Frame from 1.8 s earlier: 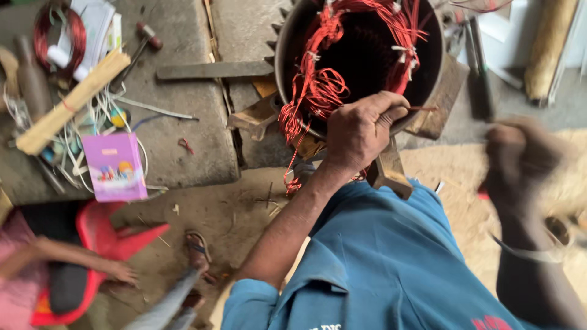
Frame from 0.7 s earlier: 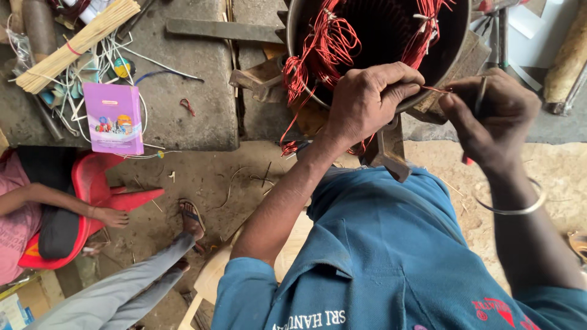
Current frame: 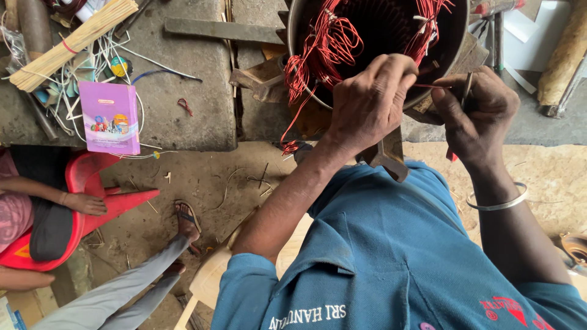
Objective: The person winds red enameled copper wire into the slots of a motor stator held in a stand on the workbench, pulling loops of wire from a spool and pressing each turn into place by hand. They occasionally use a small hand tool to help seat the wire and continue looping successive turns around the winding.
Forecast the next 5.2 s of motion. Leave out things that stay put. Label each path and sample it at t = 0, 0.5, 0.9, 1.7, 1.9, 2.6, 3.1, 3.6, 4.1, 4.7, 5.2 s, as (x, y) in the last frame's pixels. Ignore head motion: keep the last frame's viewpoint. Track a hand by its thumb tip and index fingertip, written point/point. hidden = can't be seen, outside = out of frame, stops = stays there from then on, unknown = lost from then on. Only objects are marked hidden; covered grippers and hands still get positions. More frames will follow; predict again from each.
red-handled scissors: (461, 112) (504, 153) (485, 130) (534, 86) (510, 86) (529, 65) (521, 62) (487, 115) (458, 161) (484, 145) (523, 126)
red copper wire lead: (424, 85) (428, 84) (433, 95) (430, 87) (431, 98) (438, 92) (441, 95) (443, 85) (430, 106) (443, 107) (436, 103)
left hand: (411, 73)/(407, 71) (415, 89)/(426, 71) (427, 87)/(430, 85) (436, 88)/(421, 75) (429, 84)/(424, 73) (441, 82)/(438, 71) (458, 85)/(450, 75) (443, 83)/(427, 82) (430, 97)/(420, 96) (430, 109)/(437, 94) (435, 99)/(427, 88)
right hand: (439, 94)/(442, 94) (507, 128)/(492, 114) (471, 118)/(489, 123) (460, 123)/(488, 102) (442, 119)/(482, 96) (481, 112)/(495, 77) (497, 88)/(508, 80) (520, 121)/(536, 104) (458, 118)/(446, 134) (480, 123)/(474, 137) (459, 132)/(490, 130)

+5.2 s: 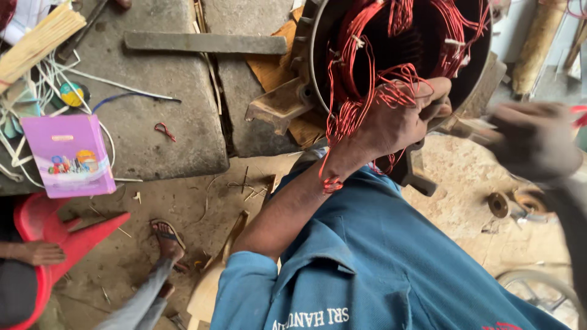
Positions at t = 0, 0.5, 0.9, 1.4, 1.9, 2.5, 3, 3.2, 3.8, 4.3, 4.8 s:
red-handled scissors: (523, 126) (546, 106) (507, 123) (508, 148) (491, 147) (480, 136) (503, 103) (514, 89) (533, 134) (500, 197) (515, 97)
red copper wire lead: (448, 114) (446, 109) (445, 114) (446, 112) (445, 116) (440, 111) (444, 109) (440, 109) (446, 110) (442, 116) (433, 115)
left hand: (445, 109)/(439, 100) (431, 97)/(421, 108) (433, 106)/(425, 112) (447, 106)/(429, 105) (443, 108)/(430, 100) (441, 102)/(428, 102) (447, 106)/(429, 100) (447, 108)/(431, 102) (448, 108)/(430, 105) (438, 109)/(426, 110) (419, 107)/(417, 108)
right hand: (464, 135)/(490, 130) (499, 124)/(503, 108) (476, 106)/(475, 112) (477, 126)/(490, 99) (443, 134)/(453, 100) (459, 119)/(459, 132) (462, 135)/(494, 116) (458, 117)/(491, 97) (490, 131)/(503, 127) (459, 137)/(464, 151) (449, 132)/(460, 107)

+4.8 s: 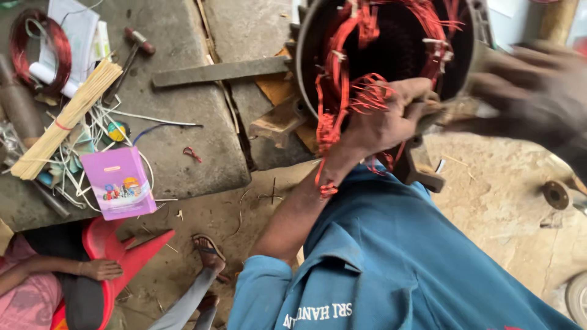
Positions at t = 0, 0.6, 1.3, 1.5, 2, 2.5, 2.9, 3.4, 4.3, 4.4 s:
red-handled scissors: (527, 78) (524, 135) (510, 111) (528, 130) (543, 102) (562, 68) (529, 57) (506, 152) (524, 79) (526, 73)
red copper wire lead: (438, 108) (440, 108) (444, 105) (446, 103) (445, 107) (449, 107) (448, 105) (452, 106) (448, 108) (445, 108)
left hand: (424, 102)/(420, 104) (436, 104)/(419, 106) (438, 96)/(428, 100) (440, 95)/(426, 101) (437, 100)/(425, 101) (446, 104)/(425, 101) (443, 99)/(427, 99) (455, 96)/(436, 96) (440, 108)/(430, 103) (440, 110)/(430, 103)
right hand: (459, 124)/(468, 97) (455, 127)/(479, 112) (464, 106)/(469, 110) (503, 81)/(501, 100) (496, 114)/(501, 117) (468, 113)/(496, 89) (461, 105)/(495, 88) (475, 120)/(483, 131) (471, 124)/(504, 97) (466, 116)/(490, 91)

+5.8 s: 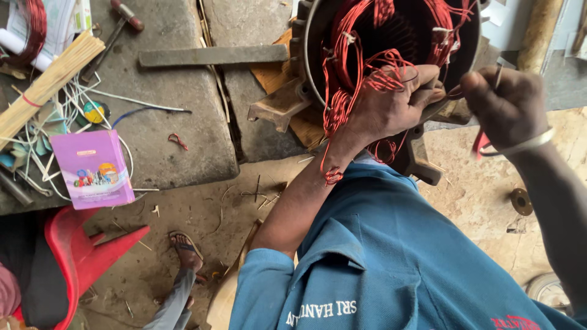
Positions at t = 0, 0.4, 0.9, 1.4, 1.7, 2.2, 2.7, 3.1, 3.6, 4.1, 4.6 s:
red-handled scissors: (491, 108) (496, 123) (519, 88) (501, 142) (491, 171) (508, 184) (510, 112) (519, 52) (519, 119) (539, 117) (517, 122)
red copper wire lead: (446, 94) (442, 98) (444, 102) (445, 99) (447, 97) (438, 102) (436, 103) (432, 104) (437, 105) (448, 97) (449, 96)
left hand: (440, 89)/(423, 92) (439, 92)/(423, 95) (437, 97)/(422, 96) (442, 93)/(423, 94) (444, 93)/(425, 92) (433, 92)/(422, 95) (426, 93)/(420, 96) (421, 98)/(418, 101) (430, 95)/(421, 98) (436, 90)/(424, 93) (446, 93)/(430, 90)
right hand: (465, 76)/(472, 97) (447, 102)/(464, 115) (463, 120)/(478, 96) (502, 138)/(511, 116) (477, 150)/(472, 113) (503, 129)/(509, 107) (462, 118)/(476, 106) (462, 116)/(472, 92) (454, 118)/(474, 103) (473, 104)/(473, 100) (471, 102)/(476, 94)

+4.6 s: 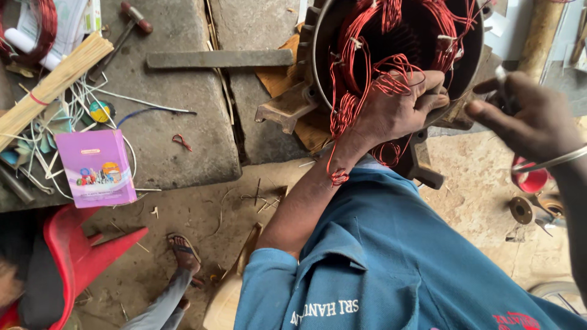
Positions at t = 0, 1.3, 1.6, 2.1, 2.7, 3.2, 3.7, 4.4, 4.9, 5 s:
red-handled scissors: (515, 128) (502, 172) (544, 130) (509, 105) (521, 132) (504, 116) (505, 90) (544, 63) (525, 36) (563, 64)
red copper wire lead: (449, 103) (444, 110) (442, 114) (438, 104) (445, 103) (442, 110) (436, 103) (448, 112) stops
left hand: (446, 99)/(430, 96) (446, 101)/(431, 101) (445, 98)/(431, 92) (445, 86)/(432, 70) (449, 88)/(437, 63) (444, 97)/(435, 70) (451, 99)/(436, 71) (455, 93)/(450, 50) (463, 97)/(464, 47) (460, 95)/(462, 48)
right hand: (471, 109)/(475, 101) (453, 157)/(464, 126) (476, 109)/(474, 89) (459, 114)/(439, 92) (521, 67)/(506, 78) (491, 85)/(487, 94) (441, 107)/(464, 98) (489, 77)/(479, 68) (515, 77)/(495, 71) (519, 104)/(511, 91)

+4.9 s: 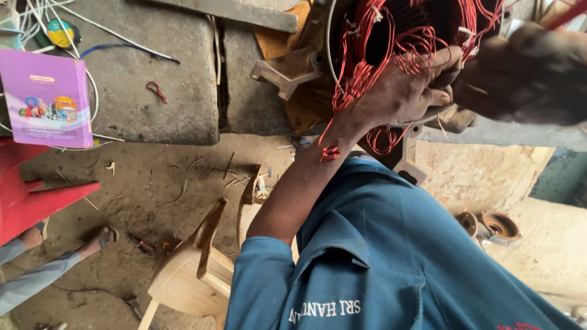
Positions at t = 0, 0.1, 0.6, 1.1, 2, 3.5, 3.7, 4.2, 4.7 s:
red-handled scissors: (523, 55) (548, 90) (489, 132) (518, 113) (541, 112) (520, 116) (485, 112) (492, 121) hidden
red copper wire lead: (440, 117) (440, 116) (440, 110) (439, 118) (441, 116) (437, 111) (444, 101) (438, 104) (438, 115)
left hand: (452, 104)/(466, 53) (450, 101)/(463, 54) (444, 104)/(441, 81) (448, 102)/(444, 82) (446, 103)/(446, 79) (446, 98)/(441, 80) (444, 99)/(438, 81) (447, 101)/(436, 81) (447, 99)/(448, 75)
right hand: (504, 93)/(489, 84) (500, 121)/(497, 107) (459, 111)/(462, 125) (461, 121)/(481, 106) (475, 120)/(505, 118) (459, 117)/(466, 101) (472, 79)/(484, 96) (453, 106)/(463, 116) (463, 104)/(485, 83)

